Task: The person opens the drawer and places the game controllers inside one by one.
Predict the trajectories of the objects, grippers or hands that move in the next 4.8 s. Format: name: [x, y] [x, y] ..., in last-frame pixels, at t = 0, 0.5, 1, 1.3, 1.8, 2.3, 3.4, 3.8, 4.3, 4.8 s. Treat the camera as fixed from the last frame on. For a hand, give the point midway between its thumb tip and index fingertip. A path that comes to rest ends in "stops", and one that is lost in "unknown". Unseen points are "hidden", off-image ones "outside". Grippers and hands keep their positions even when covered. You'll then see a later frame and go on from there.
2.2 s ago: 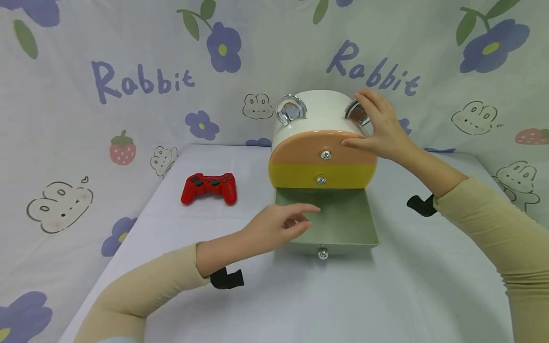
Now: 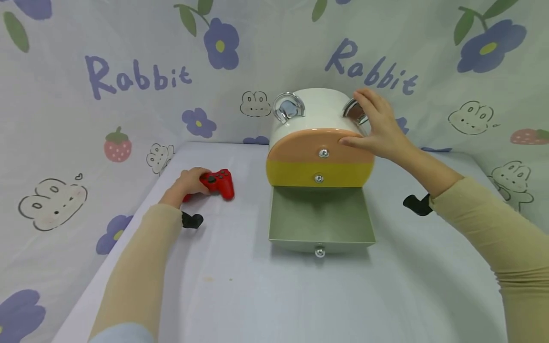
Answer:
red game controller: [208, 182] [211, 171] [213, 168] [217, 170] [221, 173] [234, 178] [296, 203] [307, 208] [314, 210] [317, 210]
left hand: [200, 183] [197, 171] [202, 167] [205, 168] [212, 173] [226, 179] [288, 205] [299, 212] [307, 212] [308, 210]

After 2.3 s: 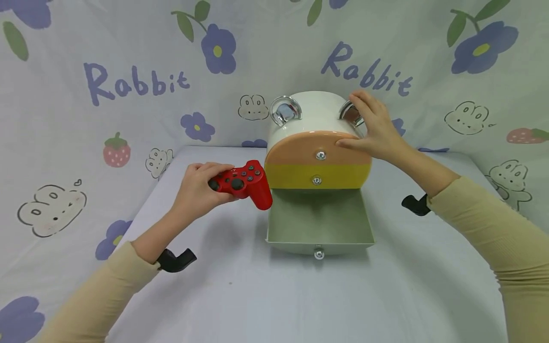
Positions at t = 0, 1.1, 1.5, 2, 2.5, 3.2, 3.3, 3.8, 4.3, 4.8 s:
red game controller: [232, 181] [293, 204] [305, 209] [312, 211] stops
left hand: [225, 182] [287, 207] [297, 213] [306, 214] [306, 212] [306, 212] [307, 213] [308, 215] [306, 215] [305, 209]

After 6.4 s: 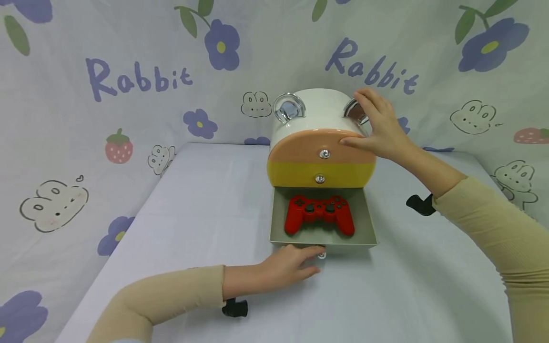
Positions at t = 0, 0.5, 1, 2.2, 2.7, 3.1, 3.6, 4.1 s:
green drawer with silver knob: [323, 224] [323, 224] [323, 219] [320, 202] [319, 199] stops
left hand: [314, 264] [316, 260] [318, 252] [315, 218] [314, 209] [314, 205] stops

